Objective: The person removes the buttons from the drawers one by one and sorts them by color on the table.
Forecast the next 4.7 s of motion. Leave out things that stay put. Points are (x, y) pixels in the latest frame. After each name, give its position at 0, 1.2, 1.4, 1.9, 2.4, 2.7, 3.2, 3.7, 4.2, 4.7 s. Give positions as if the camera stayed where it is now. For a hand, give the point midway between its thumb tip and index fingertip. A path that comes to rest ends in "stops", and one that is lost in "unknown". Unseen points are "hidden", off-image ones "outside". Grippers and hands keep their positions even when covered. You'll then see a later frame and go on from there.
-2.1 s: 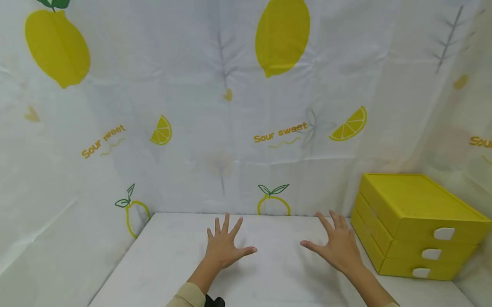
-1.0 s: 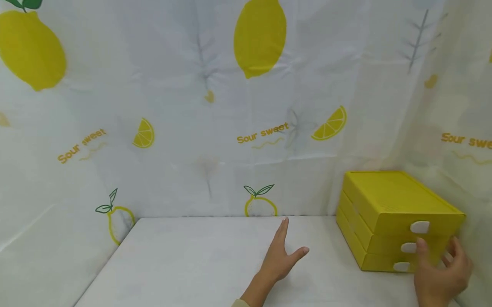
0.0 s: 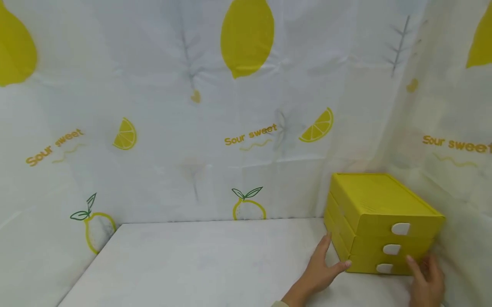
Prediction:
yellow three-drawer cabinet: (380, 221) (360, 221) (353, 221) (330, 220) (305, 221) (290, 221) (260, 221) (244, 220) stops
yellow drawer with white handle: (399, 227) (369, 227) (362, 227) (337, 227) (310, 227) (294, 228) (262, 227) (245, 225) stops
yellow drawer with white handle: (392, 248) (363, 248) (356, 247) (332, 247) (306, 247) (291, 247) (261, 246) (245, 245) stops
left hand: (347, 247) (333, 238) (326, 237) (303, 237) (279, 239) (266, 239) (237, 240) (220, 239) (212, 225) (219, 223)
right hand: (423, 253) (394, 251) (386, 250) (363, 249) (338, 247) (324, 246) (293, 243) (276, 242) (280, 230) (274, 229)

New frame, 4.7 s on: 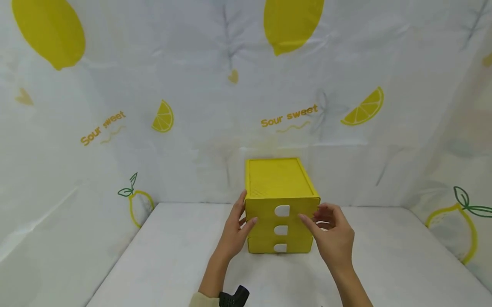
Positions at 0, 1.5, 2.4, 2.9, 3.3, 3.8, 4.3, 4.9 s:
yellow drawer with white handle: (282, 210) (284, 216) (286, 227) (287, 232) (287, 237) stops
green push button with white base: hidden (289, 215) (289, 215) (289, 215) (289, 215) (289, 215) (295, 230) (295, 230)
left hand: (257, 207) (249, 200) (254, 196) stops
right hand: (315, 215) (290, 219) (292, 233) (293, 245) (296, 253) (308, 229) (295, 221) (299, 230)

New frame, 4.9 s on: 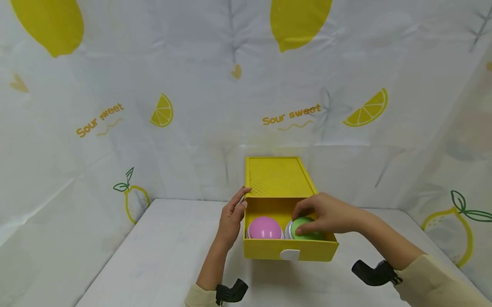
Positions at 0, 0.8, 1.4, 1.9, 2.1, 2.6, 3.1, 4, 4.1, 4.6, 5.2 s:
green push button with white base: (304, 229) (305, 227) (309, 217) (351, 198) (358, 198) (347, 221) (341, 231) (339, 229) (338, 226) (332, 213) (330, 210)
right hand: (301, 230) (303, 226) (319, 215) (369, 196) (376, 195) (363, 215) (357, 227) (346, 231) (346, 228) (338, 216) (335, 212)

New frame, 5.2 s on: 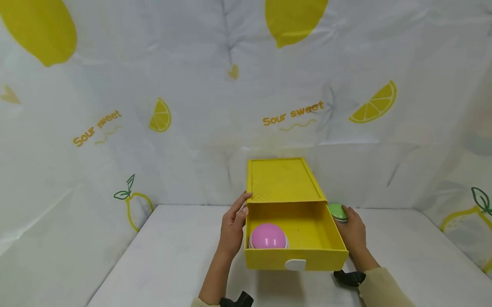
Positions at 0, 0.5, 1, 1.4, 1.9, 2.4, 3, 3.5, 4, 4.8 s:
pink push button with white base: (268, 238) (268, 238) (268, 238) (268, 238) (268, 238) (268, 238) (268, 236) (268, 235) (269, 232) (325, 191)
right hand: (344, 214) (358, 221) (363, 206) (347, 198) (303, 206) (280, 219) (271, 227) (272, 233) (272, 229) (339, 182)

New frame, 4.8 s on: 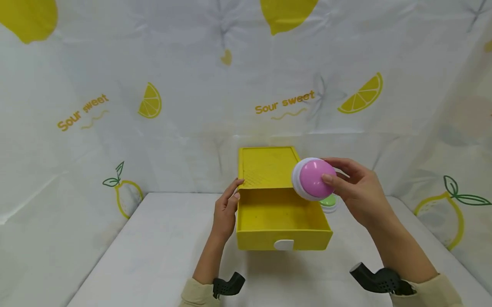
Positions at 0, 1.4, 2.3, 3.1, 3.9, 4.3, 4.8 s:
pink push button with white base: (314, 179) (342, 217) (341, 227) (338, 226) (332, 218) stops
right hand: (328, 170) (356, 209) (353, 219) (346, 225) (341, 218) (345, 209) (339, 195)

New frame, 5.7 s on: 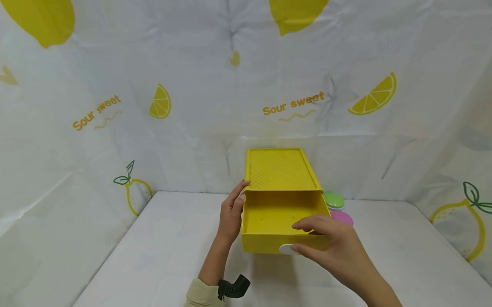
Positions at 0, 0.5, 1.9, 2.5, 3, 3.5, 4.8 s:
yellow drawer with white handle: (288, 231) (287, 228) (285, 214) (286, 210) (284, 204) stops
right hand: (299, 240) (296, 238) (298, 217) (290, 216) (288, 206) (292, 206) (288, 224)

